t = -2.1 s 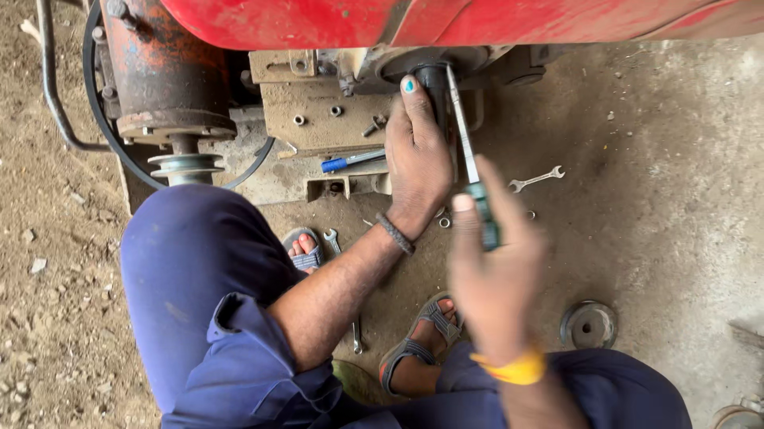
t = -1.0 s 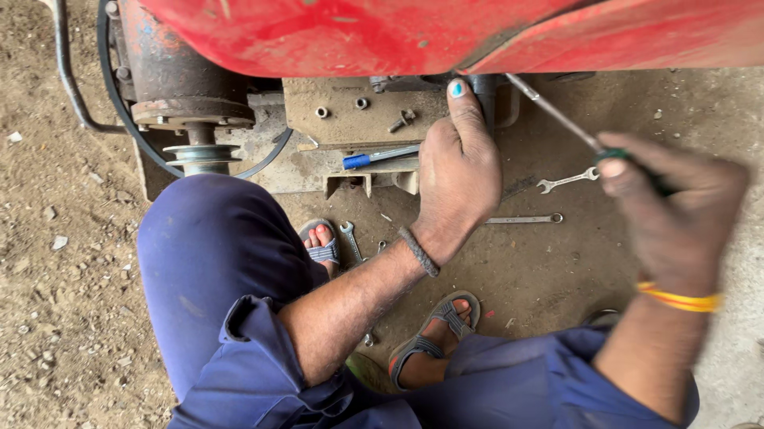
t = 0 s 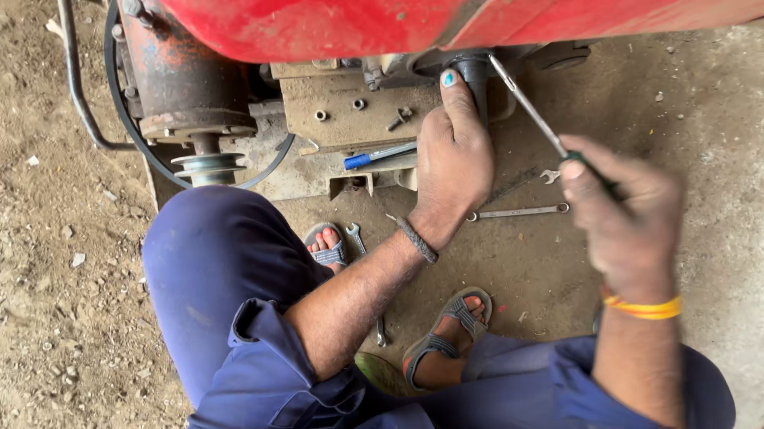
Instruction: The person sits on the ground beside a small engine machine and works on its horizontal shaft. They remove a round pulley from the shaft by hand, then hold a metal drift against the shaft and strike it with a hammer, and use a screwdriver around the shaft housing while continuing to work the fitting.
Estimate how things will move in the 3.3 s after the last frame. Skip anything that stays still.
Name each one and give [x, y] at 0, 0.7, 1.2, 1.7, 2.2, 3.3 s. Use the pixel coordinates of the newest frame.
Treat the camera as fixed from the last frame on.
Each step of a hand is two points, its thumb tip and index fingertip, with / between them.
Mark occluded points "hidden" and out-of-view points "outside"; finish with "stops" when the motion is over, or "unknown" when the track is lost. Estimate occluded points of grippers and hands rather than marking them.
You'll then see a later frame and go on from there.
green-handled screwdriver: [552, 137] [565, 145] [588, 156] [551, 136] [524, 139] [647, 40]
left hand: [457, 77]/[485, 135] [453, 76]/[477, 115] [456, 62]/[471, 83] [421, 51]/[428, 82] [437, 64]/[453, 102] [369, 64]/[413, 93]
right hand: [572, 168]/[573, 140] [571, 177]/[590, 154] [601, 199]/[626, 181] [554, 165]/[571, 155] [524, 162]/[544, 155] outside

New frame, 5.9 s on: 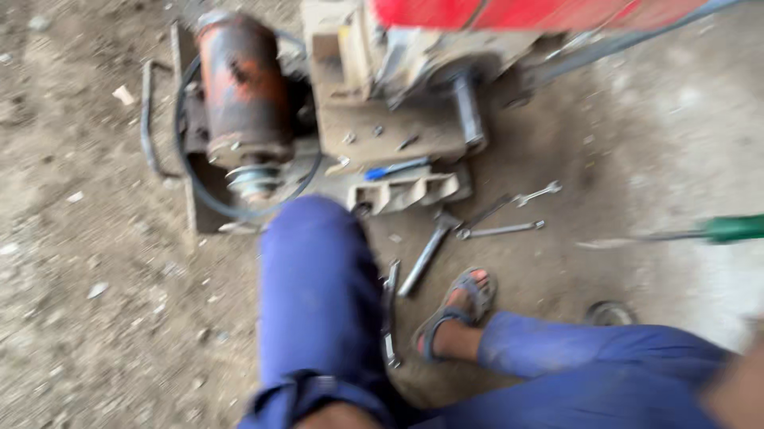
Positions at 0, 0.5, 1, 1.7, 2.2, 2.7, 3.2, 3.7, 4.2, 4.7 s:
green-handled screwdriver: [692, 235] [466, 169] [424, 135] [429, 128] [398, 97] [435, 147] [391, 115] [392, 111] [394, 138] [394, 140]
left hand: outside [465, 211]/[453, 207] [419, 166]/[418, 142] [424, 155]/[422, 131] [406, 106]/[383, 89] [437, 176]/[429, 161] [382, 133]/[370, 120] [378, 125]/[368, 119] [389, 158]/[378, 153] [384, 164]/[377, 158]
right hand: [471, 276]/[478, 276] [458, 238]/[483, 232] [478, 143]/[463, 150] [475, 123]/[446, 137] [472, 121]/[448, 135] [466, 97]/[428, 125] [454, 105]/[414, 137] [467, 103]/[441, 117] [465, 105]/[448, 116] [457, 109]/[433, 129]

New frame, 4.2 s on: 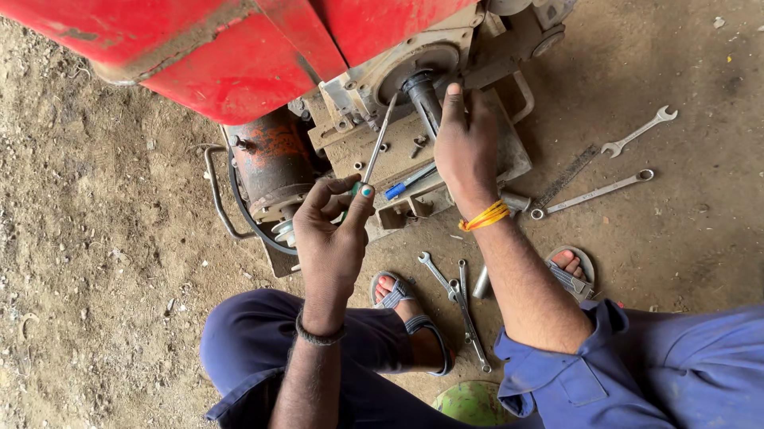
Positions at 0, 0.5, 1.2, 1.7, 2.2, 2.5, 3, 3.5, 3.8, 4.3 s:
green-handled screwdriver: [371, 164] [375, 165] [340, 132] [396, 168] [324, 131] [402, 169] [371, 158] [382, 149] [375, 148] [382, 157]
left hand: [368, 190]/[363, 184] [369, 195]/[365, 188] [327, 149]/[322, 148] [401, 194]/[395, 188] [313, 143]/[309, 141] [407, 195]/[402, 195] [364, 178]/[361, 175] [380, 162]/[372, 152] [379, 163]/[363, 148] [383, 174]/[373, 168]
right hand: [453, 86]/[446, 102] [451, 92]/[436, 122] [454, 95]/[441, 130] [453, 93]/[438, 135] [452, 96]/[432, 135] [457, 97]/[443, 138] [452, 116]/[459, 119] [515, 71]/[492, 93] [503, 74]/[484, 81] [471, 88]/[460, 93]

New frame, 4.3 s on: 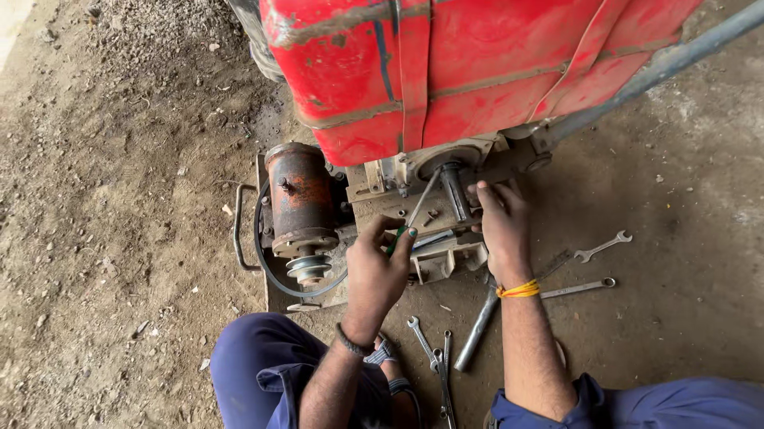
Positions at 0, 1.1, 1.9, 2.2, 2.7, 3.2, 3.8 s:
green-handled screwdriver: [412, 218] [384, 165] [391, 159] [386, 158] [382, 182] [395, 184] [391, 161]
left hand: [411, 230]/[402, 225] [293, 135]/[326, 144] [294, 116]/[326, 106] [291, 111]/[330, 116] [287, 167]/[328, 187] [317, 170]/[353, 196] [317, 121]/[346, 143]
right hand: [483, 185]/[473, 187] [483, 182]/[482, 180] [483, 180]/[483, 177] [481, 173]/[471, 177] [448, 210]/[417, 210] [454, 213]/[440, 214] [518, 177]/[491, 178]

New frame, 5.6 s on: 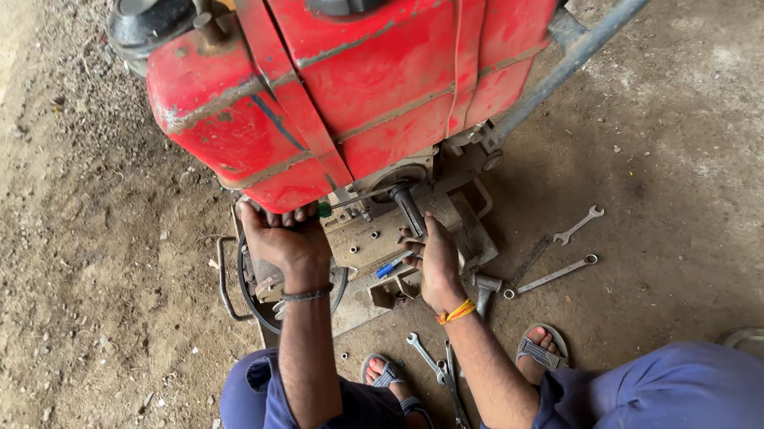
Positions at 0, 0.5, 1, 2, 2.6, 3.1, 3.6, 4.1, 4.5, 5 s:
green-handled screwdriver: [334, 207] [338, 197] [338, 213] [358, 192] [345, 196] [366, 182] [349, 198] [354, 198] [371, 193] [351, 196]
left hand: [238, 203]/[266, 213] [261, 184]/[263, 166] [251, 204]/[277, 217] [289, 174]/[312, 185] [268, 196]/[299, 209] [286, 169]/[317, 172] [268, 196]/[297, 204] [282, 180]/[315, 196] [301, 168]/[331, 176] [274, 185]/[305, 196]
right hand: [431, 214]/[412, 219] [435, 218]/[411, 226] [439, 206]/[424, 216] [449, 201]/[435, 209] [448, 216]/[438, 226] [446, 221]/[443, 230] stops

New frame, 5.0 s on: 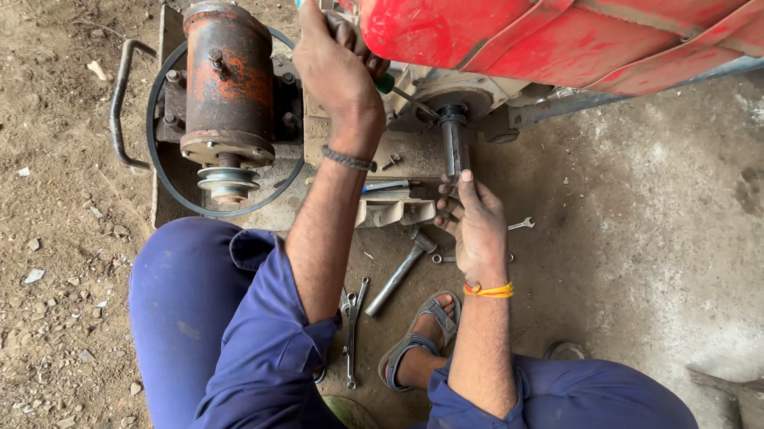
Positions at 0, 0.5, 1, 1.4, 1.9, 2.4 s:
green-handled screwdriver: [393, 88] [407, 88] [392, 90] [404, 87] [377, 90] [376, 94]
left hand: [306, 10]/[340, 52] [345, 7]/[372, 37] [280, 20]/[320, 60] [318, 5]/[349, 17] [261, 22]/[302, 62] [268, 14]/[310, 59]

